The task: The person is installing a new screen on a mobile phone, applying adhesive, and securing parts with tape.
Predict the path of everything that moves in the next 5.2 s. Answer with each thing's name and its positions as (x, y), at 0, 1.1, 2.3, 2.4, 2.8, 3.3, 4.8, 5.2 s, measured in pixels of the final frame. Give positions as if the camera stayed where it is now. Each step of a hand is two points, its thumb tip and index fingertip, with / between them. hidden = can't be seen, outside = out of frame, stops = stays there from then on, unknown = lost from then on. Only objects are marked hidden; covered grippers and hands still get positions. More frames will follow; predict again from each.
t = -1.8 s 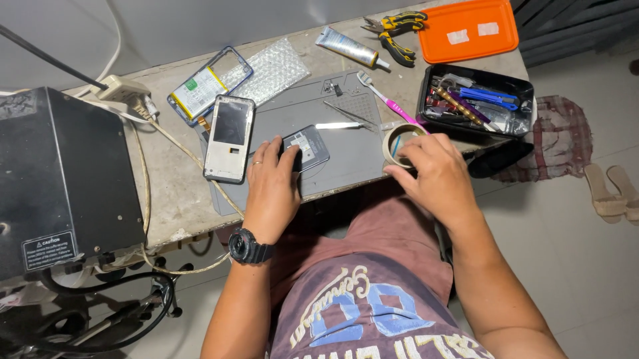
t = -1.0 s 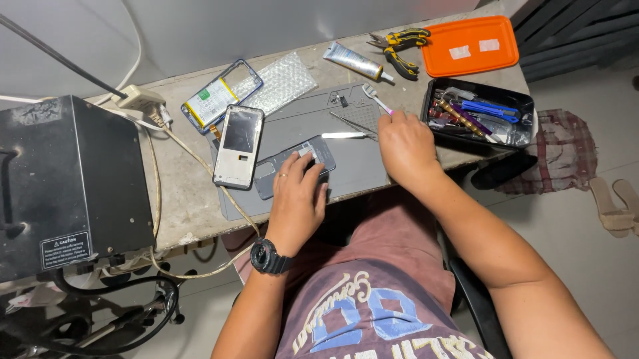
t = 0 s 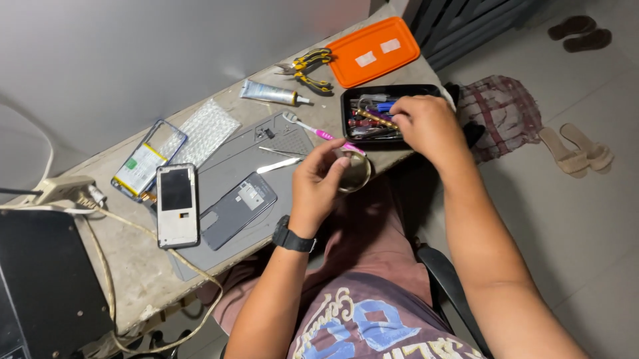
purple craft knife: (383, 117) (380, 132) (421, 106) (409, 102) (398, 111) (385, 122) stops
left hand: (345, 160)/(342, 139) (323, 149)/(329, 148) (309, 162)/(322, 157) (307, 169)/(318, 164) (281, 199)/(283, 192) (241, 219)/(242, 215) (231, 224)/(234, 219) (222, 225)/(226, 219)
right hand: (396, 114)/(391, 112) (375, 134)/(379, 124) (404, 109)/(403, 105) (407, 107)/(400, 99) (356, 115)/(352, 108) (300, 125)/(295, 124) (293, 124)/(290, 124) (294, 127)/(294, 130)

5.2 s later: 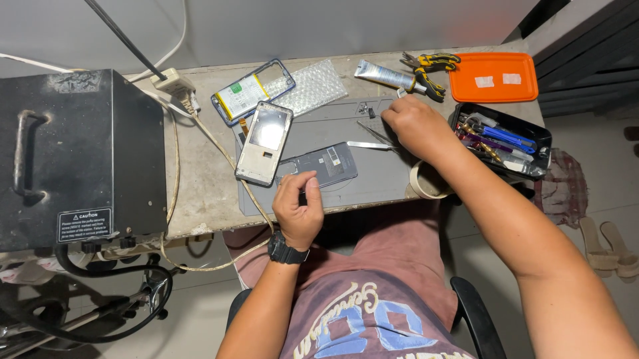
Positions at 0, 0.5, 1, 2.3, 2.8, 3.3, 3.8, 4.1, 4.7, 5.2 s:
left hand: (310, 177)/(316, 174) (278, 175)/(281, 171) (282, 175)/(286, 172) (282, 173)/(286, 169) (283, 174)/(287, 169) (296, 173)/(301, 168) (310, 185)/(310, 176) (315, 188)/(313, 176) (291, 177)/(295, 169) (285, 178)/(291, 171)
right hand: (393, 117)/(390, 120) (394, 112)/(396, 117) (389, 113)/(390, 117) (327, 169)/(321, 170) (320, 166)/(320, 169) (333, 165)/(327, 167) (339, 153)/(327, 152) (347, 150)/(334, 148) (386, 114)/(380, 110) (397, 114)/(391, 114)

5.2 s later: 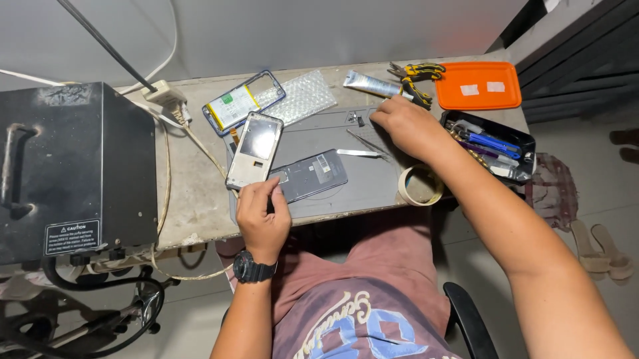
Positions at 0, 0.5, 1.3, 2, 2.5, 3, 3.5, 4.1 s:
right hand: (384, 122)/(378, 122) (382, 120)/(385, 124) (359, 139)/(355, 136) (313, 174)/(308, 176) (310, 172)/(311, 174) (310, 174)/(315, 174) (374, 124)/(373, 121) (369, 124)/(374, 125)

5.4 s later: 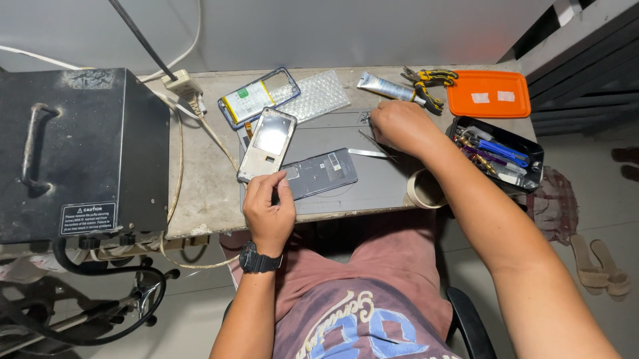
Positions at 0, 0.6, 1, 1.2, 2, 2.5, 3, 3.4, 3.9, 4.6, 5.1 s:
left hand: (280, 180)/(286, 173) (291, 180)/(295, 175) stops
right hand: (380, 129)/(383, 128) (325, 174)/(328, 173) (326, 172)/(325, 172) (328, 176)/(324, 177) (319, 174)/(314, 178) (315, 163)/(316, 167) (317, 164)/(316, 161) (315, 163)/(316, 163) (321, 153)/(321, 161) (318, 165)/(318, 165) (312, 169)/(313, 171)

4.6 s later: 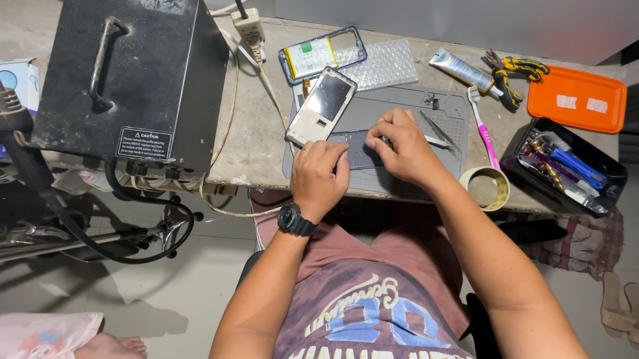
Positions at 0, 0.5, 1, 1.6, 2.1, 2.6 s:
left hand: (343, 153)/(347, 149) (343, 153)/(348, 149) (345, 154)/(349, 150) (350, 160)/(357, 157) stops
right hand: (370, 141)/(369, 141) (363, 144)/(363, 146) (372, 141)/(369, 144) (377, 144)/(367, 150) (381, 148)/(372, 155) (385, 147)/(376, 155)

